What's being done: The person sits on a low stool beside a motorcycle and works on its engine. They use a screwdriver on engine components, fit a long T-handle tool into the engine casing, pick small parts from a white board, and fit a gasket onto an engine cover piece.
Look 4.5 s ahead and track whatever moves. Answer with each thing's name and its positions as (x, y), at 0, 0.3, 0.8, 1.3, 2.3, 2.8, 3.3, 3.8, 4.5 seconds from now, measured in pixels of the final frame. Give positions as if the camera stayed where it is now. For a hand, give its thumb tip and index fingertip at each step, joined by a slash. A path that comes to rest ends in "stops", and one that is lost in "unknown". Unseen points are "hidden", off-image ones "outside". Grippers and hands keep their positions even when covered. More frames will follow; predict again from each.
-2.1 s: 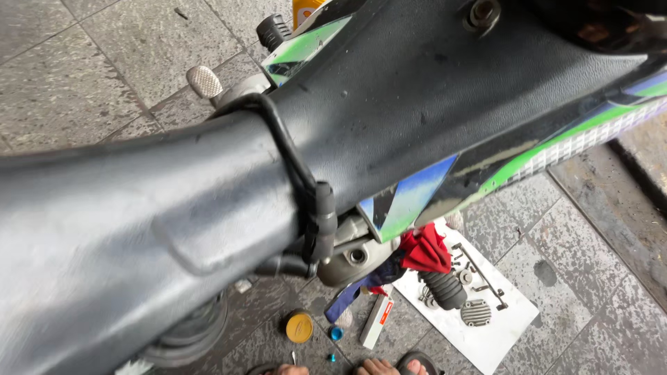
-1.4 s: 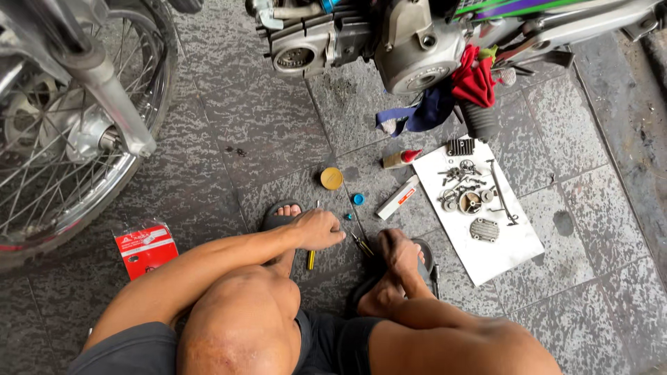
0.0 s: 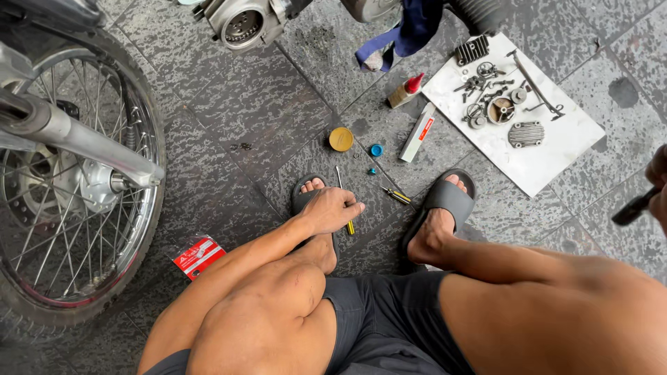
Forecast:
dark T-handle wrench: hidden (550, 73) (316, 128) (302, 121) (297, 120) (290, 140) (284, 138) (299, 135) (287, 134)
left hand: (361, 207)/(350, 210) (344, 189)/(339, 194) (244, 170)/(251, 178) (244, 187)/(252, 194) (211, 103)/(191, 92) (225, 50)/(201, 20) (224, 46)/(204, 23) (226, 48)/(201, 21) (227, 46)/(205, 16)

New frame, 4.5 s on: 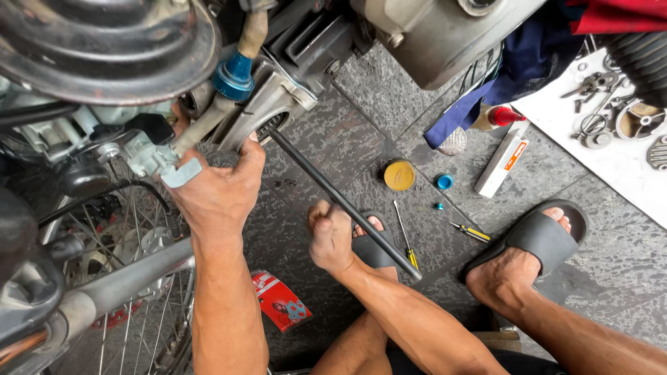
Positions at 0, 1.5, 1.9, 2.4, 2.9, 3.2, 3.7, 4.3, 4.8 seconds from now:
dark T-handle wrench: (336, 202) (334, 195) (367, 199) (280, 271) (310, 351) (313, 366) (303, 357) outside hidden
long yellow-handled screwdriver: (404, 236) (404, 236) (404, 236) (404, 236) (404, 236) (404, 236) (404, 232) (421, 226) (424, 235)
short yellow-handled screwdriver: (471, 231) (471, 231) (471, 231) (471, 231) (460, 207) hidden hidden hidden hidden
left hand: (250, 137)/(216, 109) (255, 132)/(219, 103) (293, 211)/(265, 186) (293, 269)/(301, 275) (312, 343)/(320, 347) (313, 357)/(331, 366) (307, 349)/(311, 359) outside (256, 283)/(240, 295)
right hand: (319, 221)/(315, 228) (322, 213)/(318, 222) (348, 237)/(339, 254) (375, 240)/(380, 234) (463, 229)/(473, 211) (426, 225)/(431, 216) (416, 245)/(433, 232) (433, 239)/(448, 224) (437, 254)/(446, 235)

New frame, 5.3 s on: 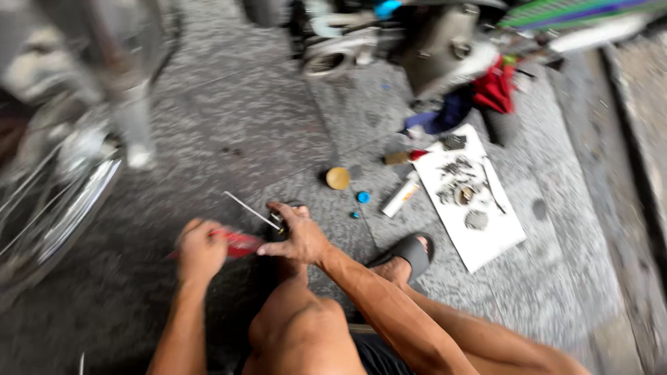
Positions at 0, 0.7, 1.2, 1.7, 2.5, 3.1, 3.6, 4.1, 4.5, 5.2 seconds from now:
dark T-handle wrench: hidden outside (154, 288) (187, 156) (227, 146) stops
silver T-handle socket wrench: outside outside outside outside outside outside outside outside (236, 115) (219, 102)
long yellow-handled screwdriver: (260, 216) (349, 194) (361, 189) (380, 188) (264, 191) (258, 179) stops
red gasket packet: (236, 244) (316, 215) (317, 203) (337, 193) (146, 298) (97, 302) stops
metal tool tray: hidden outside (156, 350) (211, 172) (238, 147) stops
left hand: (217, 232)/(217, 230) (141, 356)/outside (204, 307)/(168, 294) (269, 173)/(270, 149) (125, 311)/(127, 304) (171, 267)/(185, 268) (207, 191)/(206, 191) (229, 130)/(222, 120) (241, 119)/(232, 120) (232, 105)/(225, 108)
right hand: (267, 249)/(276, 211) (348, 215)/(350, 212) (353, 209)/(357, 206) (368, 208)/(375, 205) (271, 204)/(276, 207) (296, 180)/(299, 173) (503, 259)/(515, 267) (554, 293)/(554, 307) (552, 295)/(553, 309) (544, 272)/(541, 283)

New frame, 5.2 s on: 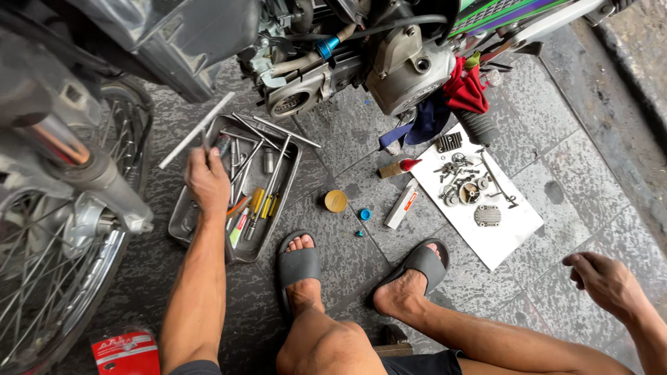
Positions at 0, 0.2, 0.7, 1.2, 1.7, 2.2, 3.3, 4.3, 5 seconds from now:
silver T-handle socket wrench: (206, 151) (250, 184) (351, 226) (397, 293) (461, 333) (430, 303) (481, 299) (481, 300) (496, 287)
left hand: (219, 151)/(213, 156) (251, 178)/(244, 180) (342, 265)/(331, 250) (397, 323)/(410, 266) (461, 318)/(459, 301) (418, 258)/(387, 248) (434, 179)/(435, 172) (444, 185)/(445, 180) (445, 207)/(434, 223)
right hand: (569, 257)/(569, 269) (501, 239)/(508, 241) (359, 255)/(364, 255) (408, 315)/(420, 313) (463, 346)/(465, 334) (444, 327)/(443, 317) (494, 305)/(489, 295) (497, 311)/(488, 296) (499, 299)/(493, 292)

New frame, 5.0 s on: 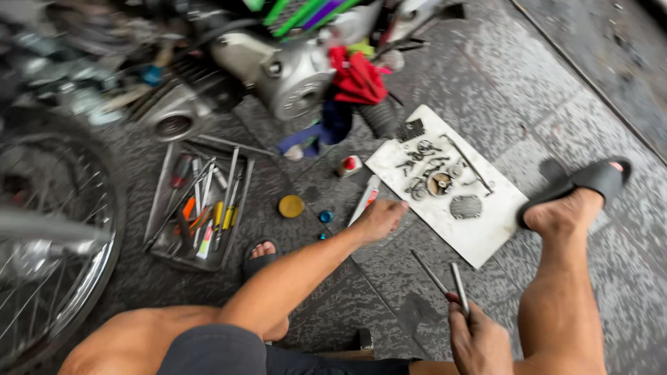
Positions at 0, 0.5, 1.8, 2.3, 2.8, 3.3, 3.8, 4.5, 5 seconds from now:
silver T-handle socket wrench: (461, 292) (326, 272) (244, 196) (239, 189) (243, 191) (253, 193) (245, 187) stops
left hand: (403, 203)/(393, 222) (247, 183)/(262, 194) (191, 136)/(202, 122) (192, 132)/(204, 123) (283, 228)/(296, 250) (287, 235)/(297, 254) (276, 219)/(287, 237) (257, 199)/(272, 223) (257, 197)/(272, 219)
right hand: (455, 307)/(453, 299) (374, 335)/(365, 325) (281, 259)/(285, 246) (275, 255)/(281, 241) (261, 284)/(248, 282) (319, 284)/(302, 269) (291, 314)/(285, 304) (299, 302)/(306, 297) (306, 249)/(282, 260)

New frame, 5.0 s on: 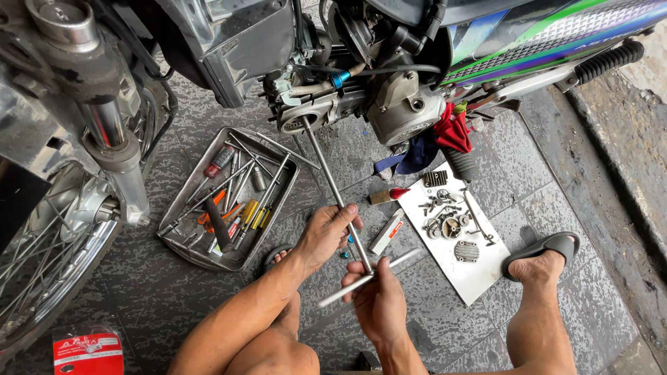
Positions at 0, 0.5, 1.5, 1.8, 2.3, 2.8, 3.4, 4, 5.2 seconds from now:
silver T-handle socket wrench: (337, 194) (336, 196) (360, 233) (362, 250) (354, 257) (344, 260) (344, 261) (340, 256) (328, 205)
left hand: (352, 207)/(357, 229) (352, 203)/(355, 222) (310, 202)/(315, 195) (315, 214)/(322, 218) (311, 225)/(315, 240) (300, 187)/(308, 188) (308, 186)/(316, 189) (307, 176)/(317, 174) (299, 142)/(297, 126)
right hand: (385, 261)/(352, 268) (361, 289)/(364, 264) (381, 289)/(378, 286) (382, 303)/(381, 301) (377, 308)/(375, 305) (368, 312)/(367, 309) (367, 316)/(370, 308) (360, 310)/(351, 307) (343, 260)/(345, 252)

